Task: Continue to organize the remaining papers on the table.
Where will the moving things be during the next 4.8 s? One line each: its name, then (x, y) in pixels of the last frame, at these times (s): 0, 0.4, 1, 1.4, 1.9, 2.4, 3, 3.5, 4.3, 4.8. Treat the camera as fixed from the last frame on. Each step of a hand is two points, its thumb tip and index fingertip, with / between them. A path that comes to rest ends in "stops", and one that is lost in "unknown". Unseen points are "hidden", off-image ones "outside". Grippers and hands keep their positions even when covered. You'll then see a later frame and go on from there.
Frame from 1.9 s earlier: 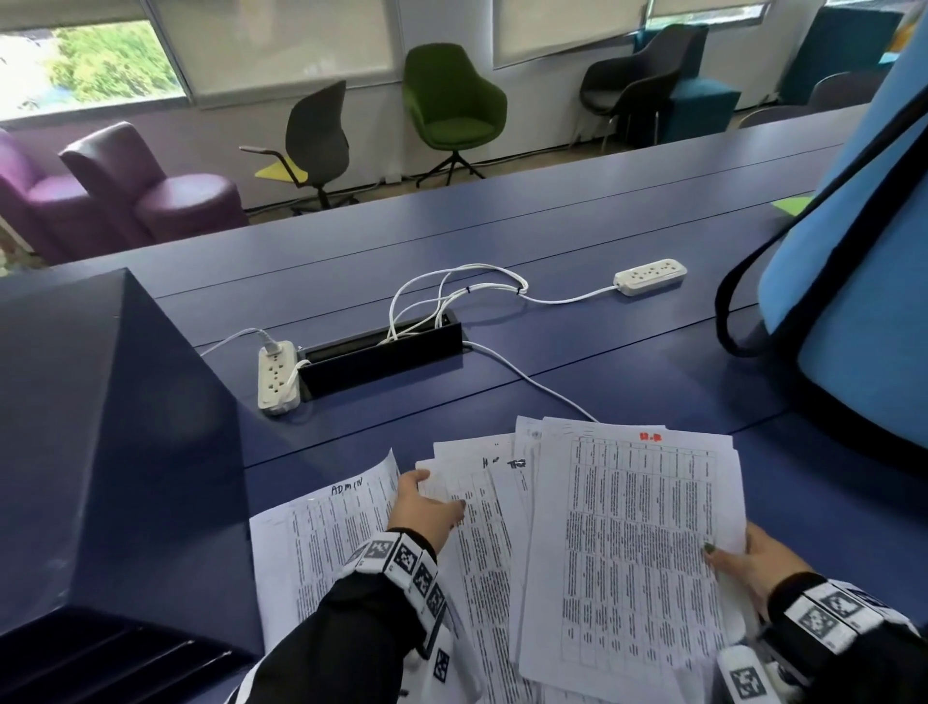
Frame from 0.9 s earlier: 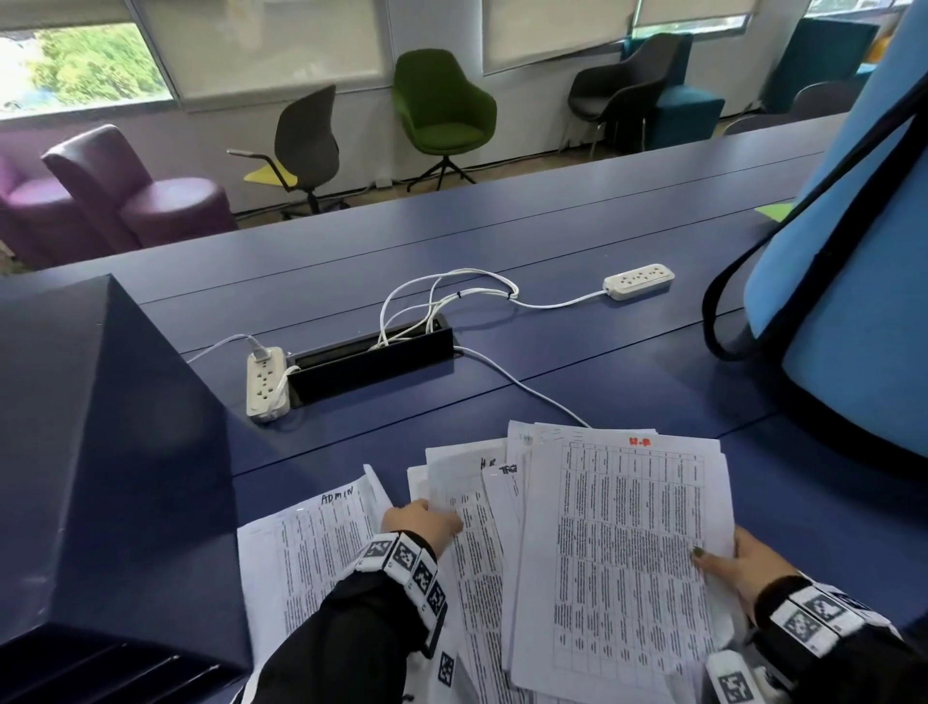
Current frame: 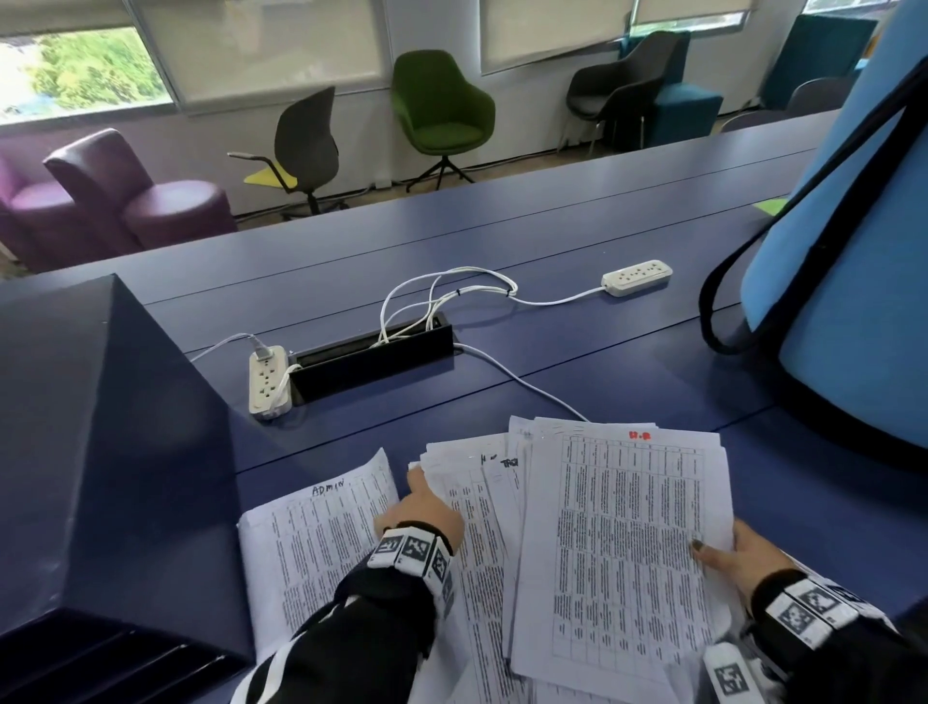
paper stack with red H.R. heading: (621, 562) (621, 559) (621, 560) (622, 558) (627, 544) (629, 545) (661, 512) (631, 483) (492, 550) (517, 475)
papers with black H.R. heading: (478, 559) (477, 550) (488, 542) (496, 525) (492, 514) (455, 389) (423, 458) (414, 567) hidden hidden
left hand: (445, 511)/(415, 470) (450, 499)/(418, 495) (485, 520)/(489, 471) (509, 533)/(517, 501) (471, 489)/(479, 493) (408, 403)/(403, 390) (321, 413)/(308, 402) (336, 533)/(325, 520) (394, 568)/(411, 503) (350, 506)/(349, 420)
right hand: (687, 548)/(691, 527) (685, 548)/(690, 527) (687, 549)/(692, 530) (685, 545)/(692, 529) (670, 541)/(687, 519) (700, 552)/(697, 522) (718, 503)/(735, 487) (703, 475)/(691, 433) (570, 507)/(578, 476) (562, 403)/(531, 371)

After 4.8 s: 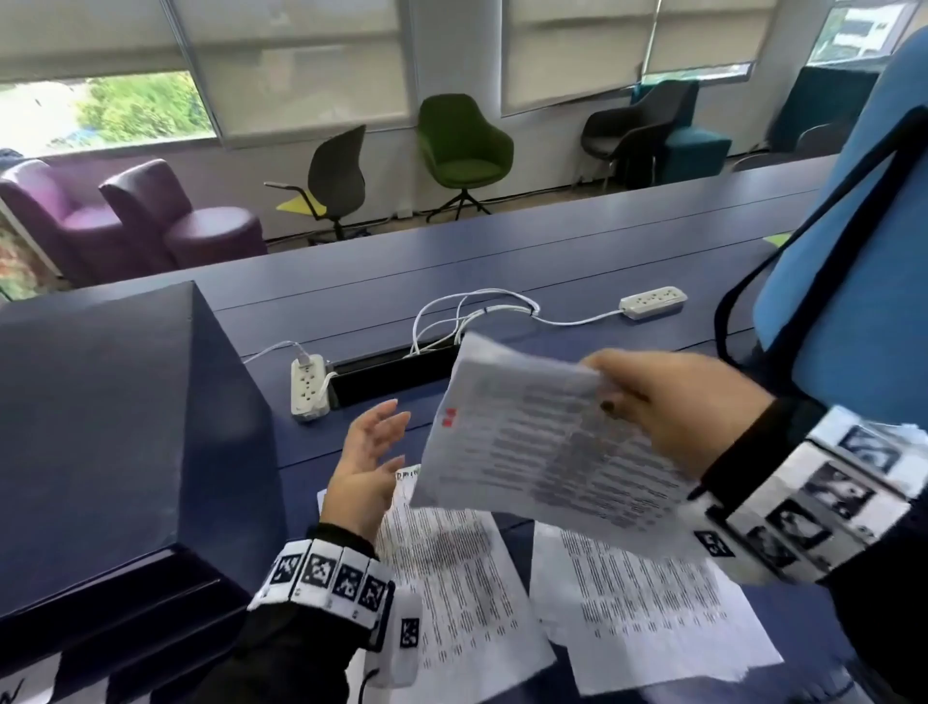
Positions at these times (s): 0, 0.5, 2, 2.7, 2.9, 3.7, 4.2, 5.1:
paper stack with red H.R. heading: (558, 453) (571, 529) (554, 452) (565, 528) (577, 407) (581, 432) (563, 424) (589, 425)
left hand: (401, 486)/(402, 410) (495, 502)/(485, 477) (458, 480)/(437, 469) (488, 543)/(481, 493) (471, 474)/(466, 429) (496, 436)/(492, 411) (480, 442)/(477, 411) (451, 427)/(484, 405)
right hand: (599, 390)/(571, 363) (595, 498)/(580, 441) (616, 477)/(618, 461) (640, 509)/(645, 471) (639, 429)/(651, 414) (640, 447)/(642, 427) (626, 429)/(625, 413) (706, 429)/(763, 347)

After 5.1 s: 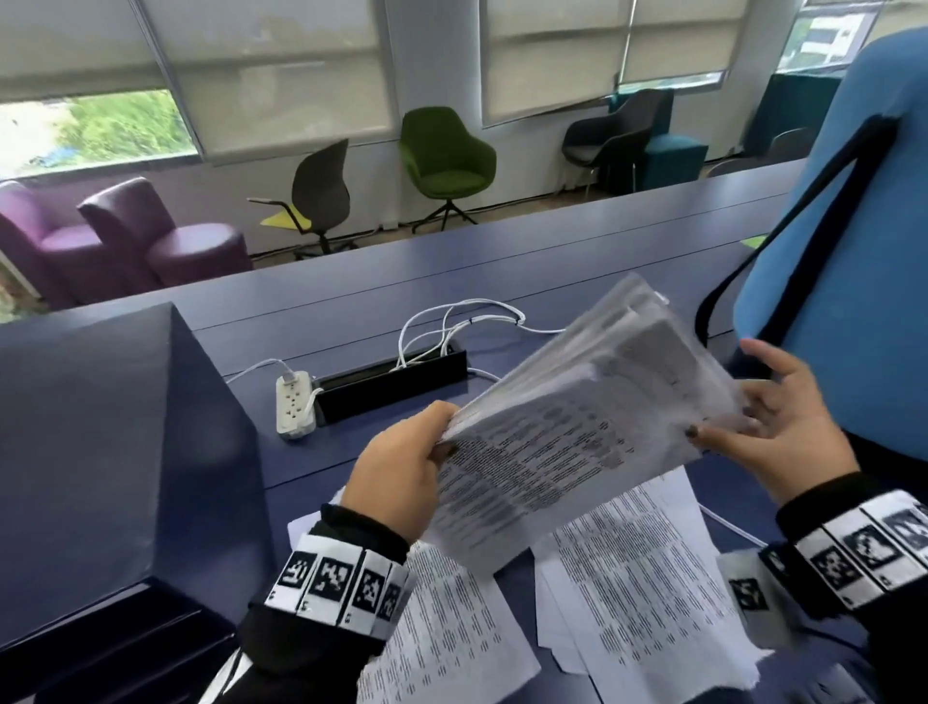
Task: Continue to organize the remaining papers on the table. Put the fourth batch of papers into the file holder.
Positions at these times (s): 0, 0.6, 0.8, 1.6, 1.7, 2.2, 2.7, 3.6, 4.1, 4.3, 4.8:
paper stack with red H.R. heading: (573, 435) (565, 529) (549, 523) (572, 503) (580, 497) (580, 473) (462, 572) outside outside outside outside
left hand: (436, 443)/(468, 420) (477, 490)/(458, 461) (431, 492)/(408, 470) (444, 484)/(442, 460) (460, 476)/(458, 456) (467, 432)/(445, 435) (310, 534)/(307, 501) outside outside outside outside
right hand: (689, 435)/(739, 353) (634, 542)/(662, 552) (649, 541)/(656, 527) (703, 474)/(708, 425) (677, 485)/(679, 427) (637, 428)/(635, 419) (537, 503)/(526, 475) outside outside outside outside/(259, 668)

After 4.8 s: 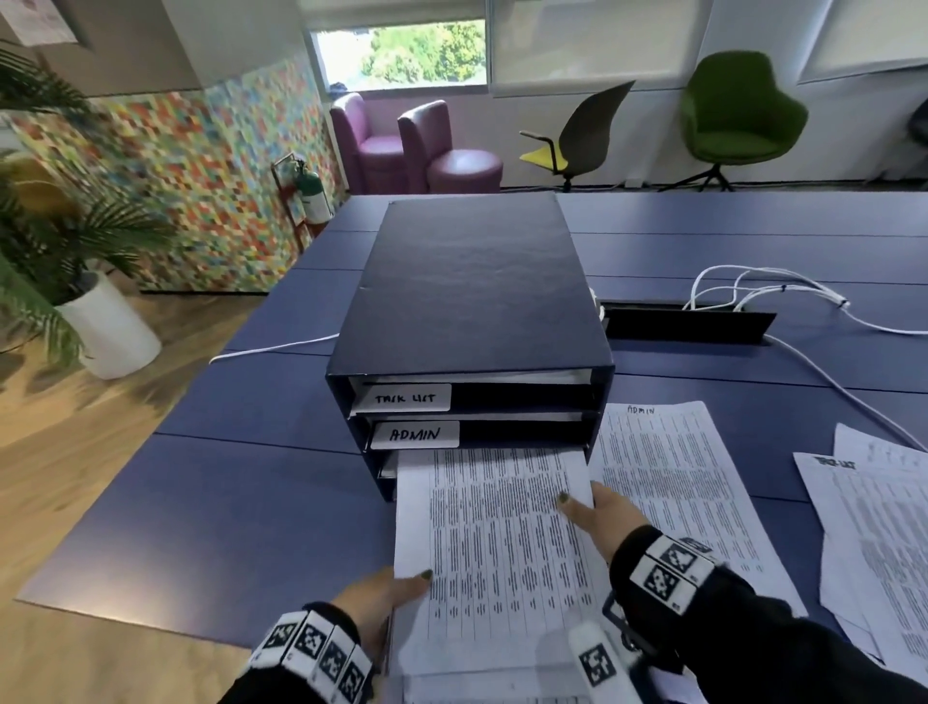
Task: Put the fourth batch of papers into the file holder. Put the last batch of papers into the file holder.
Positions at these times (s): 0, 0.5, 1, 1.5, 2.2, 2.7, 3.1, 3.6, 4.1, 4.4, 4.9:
paper stack with red H.R. heading: (493, 530) (488, 519) (485, 459) (502, 457) hidden hidden hidden hidden hidden hidden hidden
papers headed ADMIN: (682, 496) (682, 496) (682, 496) (682, 496) (682, 496) (755, 482) (773, 494) (784, 486) (762, 474) (762, 473) (776, 473)
papers headed TASK LIST: (882, 552) (882, 552) (882, 552) (882, 552) (882, 552) outside (922, 574) outside (840, 537) (884, 535) (917, 563)
left hand: (441, 575)/(431, 579) (427, 515)/(420, 520) (412, 472)/(419, 461) (489, 491)/(483, 453) (593, 533)/(597, 523) (675, 536)/(647, 496) (666, 533)/(620, 468) (649, 474)/(640, 473) (702, 503)/(699, 484) (721, 523)/(699, 488) (738, 517)/(711, 478)
right hand: (554, 490)/(567, 484) (553, 536)/(560, 567) (562, 486)/(557, 469) (604, 540)/(592, 532) (818, 571)/(810, 545) outside outside outside outside/(918, 531) outside outside

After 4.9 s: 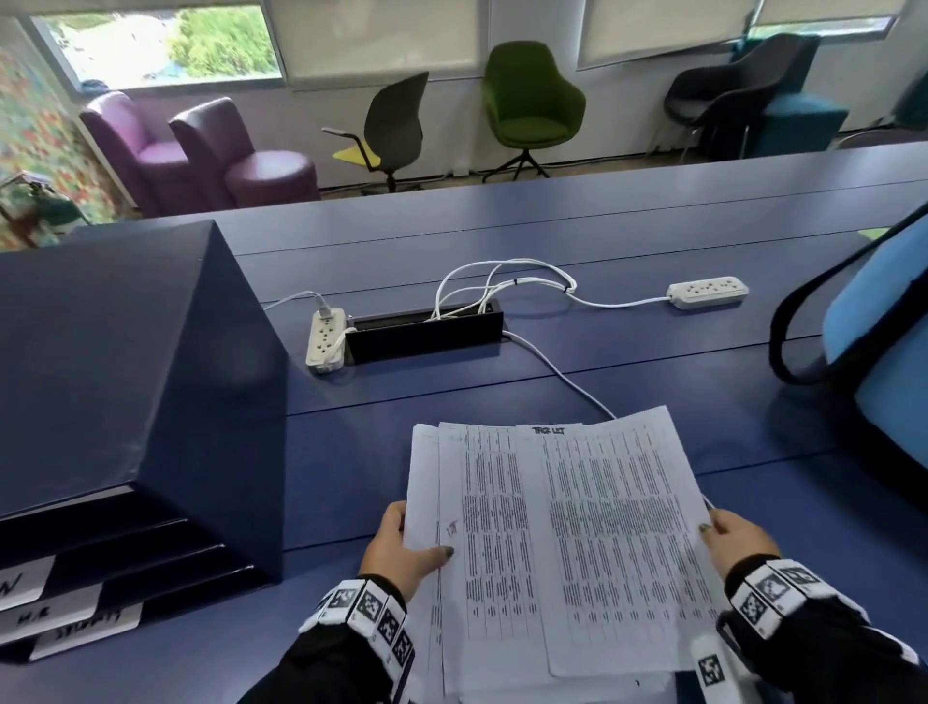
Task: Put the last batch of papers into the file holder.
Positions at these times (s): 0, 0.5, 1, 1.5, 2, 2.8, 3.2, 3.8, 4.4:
papers headed ADMIN: (422, 523) (431, 532) (412, 542) (231, 544) outside (43, 684) (46, 654) outside (1, 591)
papers headed TASK LIST: (616, 537) (574, 541) (578, 544) (557, 550) (507, 570) (502, 588) (502, 589) (506, 589) (501, 602)
hole-punched printed papers: hidden hidden (470, 591) (458, 602) (423, 690) (397, 628) (397, 625) (397, 628) (384, 628)
left hand: (448, 550)/(424, 513) (447, 565)/(434, 519) (373, 516)/(380, 503) (160, 502)/(179, 485) outside outside outside outside/(115, 600) (60, 625)/(102, 581)
right hand: (707, 527)/(701, 532) (645, 530)/(649, 528) (639, 540)/(647, 537) (607, 540)/(621, 532) (564, 576)/(574, 579) (549, 591)/(565, 596) (549, 597)/(566, 599) (549, 597)/(564, 603) (553, 611)/(562, 612)

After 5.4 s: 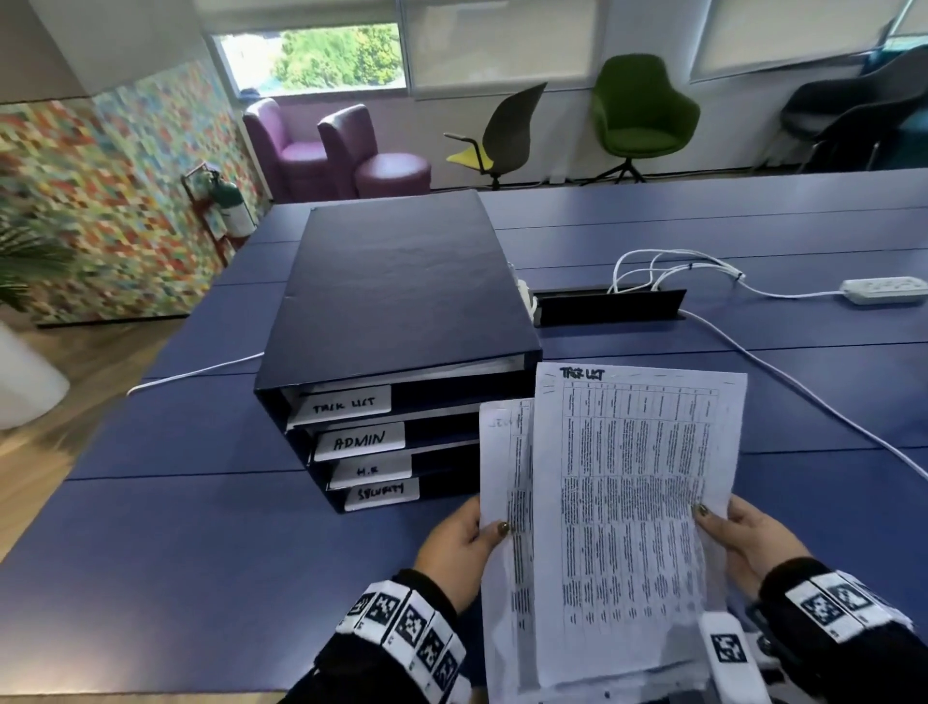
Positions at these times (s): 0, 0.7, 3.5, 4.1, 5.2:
papers headed TASK LIST: (634, 511) (648, 548) (424, 449) (424, 418) (426, 387)
hole-punched printed papers: (508, 544) (468, 601) (393, 569) (393, 569) (432, 527)
left hand: (502, 523)/(516, 501) (393, 583)/(394, 572) (307, 439)/(334, 445) (329, 420)/(295, 402) (458, 626)/(468, 543)
right hand: (706, 525)/(680, 491) (708, 541)/(713, 538) (520, 413)/(502, 406) (503, 422)/(505, 424) (517, 543)/(531, 543)

